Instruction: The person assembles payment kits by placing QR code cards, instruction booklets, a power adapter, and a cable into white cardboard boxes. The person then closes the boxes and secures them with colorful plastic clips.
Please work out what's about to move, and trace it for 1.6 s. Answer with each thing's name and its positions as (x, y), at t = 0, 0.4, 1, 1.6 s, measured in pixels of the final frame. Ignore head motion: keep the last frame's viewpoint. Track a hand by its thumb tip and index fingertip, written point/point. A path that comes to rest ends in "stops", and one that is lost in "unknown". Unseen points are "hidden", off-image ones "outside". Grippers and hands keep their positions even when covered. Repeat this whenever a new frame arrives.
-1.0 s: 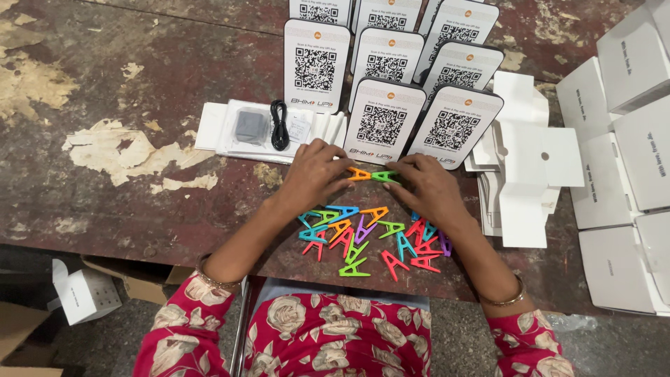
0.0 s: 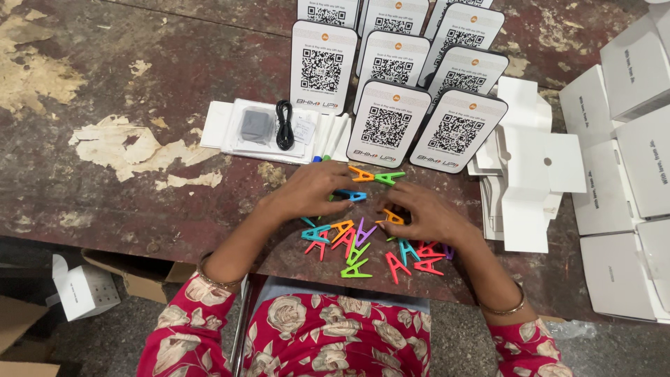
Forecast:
orange plastic clip: (393, 218) (399, 204) (405, 205) (398, 196)
left hand: (348, 207)/(356, 190) (340, 215)/(349, 182) (335, 213)/(345, 183) (338, 211)/(342, 181)
right hand: (386, 229)/(384, 209) (399, 204)/(414, 202) (414, 213)/(409, 198) (410, 209)/(410, 186)

